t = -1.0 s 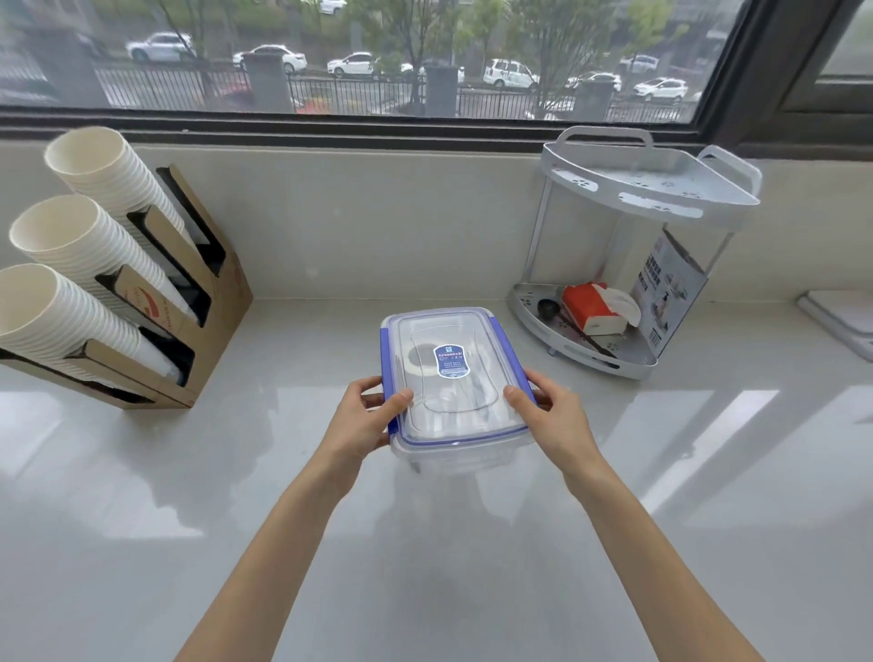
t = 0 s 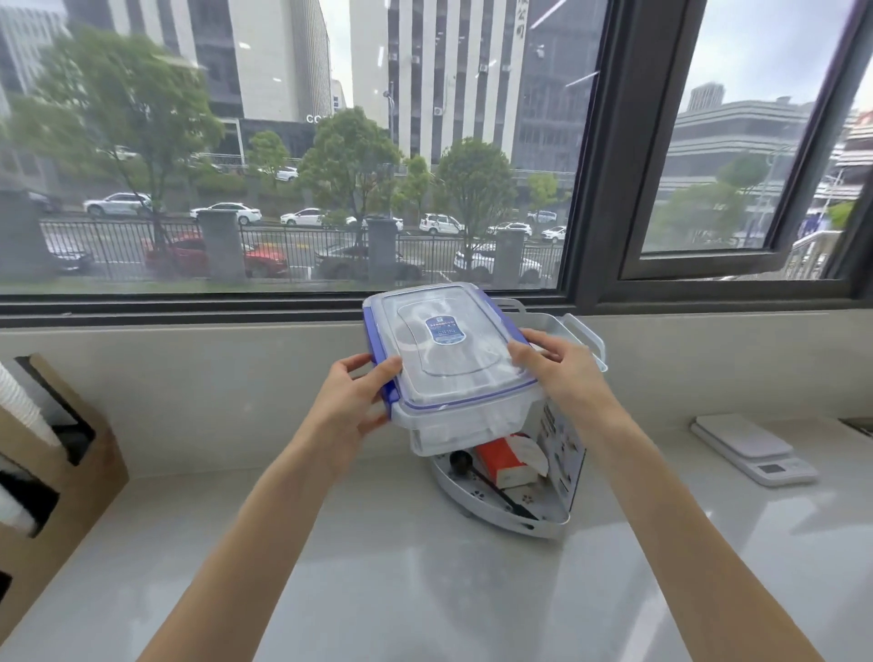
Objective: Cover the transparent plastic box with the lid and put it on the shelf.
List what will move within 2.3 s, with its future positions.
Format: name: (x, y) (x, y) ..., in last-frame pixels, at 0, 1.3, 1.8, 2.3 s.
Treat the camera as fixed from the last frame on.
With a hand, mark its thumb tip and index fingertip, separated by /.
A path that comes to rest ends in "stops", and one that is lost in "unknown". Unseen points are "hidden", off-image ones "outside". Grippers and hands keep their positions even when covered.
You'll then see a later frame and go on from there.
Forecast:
clear plastic box with blue-clipped lid: (450, 364) (511, 305) (511, 309) (507, 316)
left hand: (400, 354)/(381, 350) (495, 313)/(483, 312) (503, 308)/(488, 310) (508, 312)/(494, 319)
right hand: (511, 338)/(507, 325) (561, 277)/(562, 275) (561, 281)/(560, 280) (555, 285)/(555, 287)

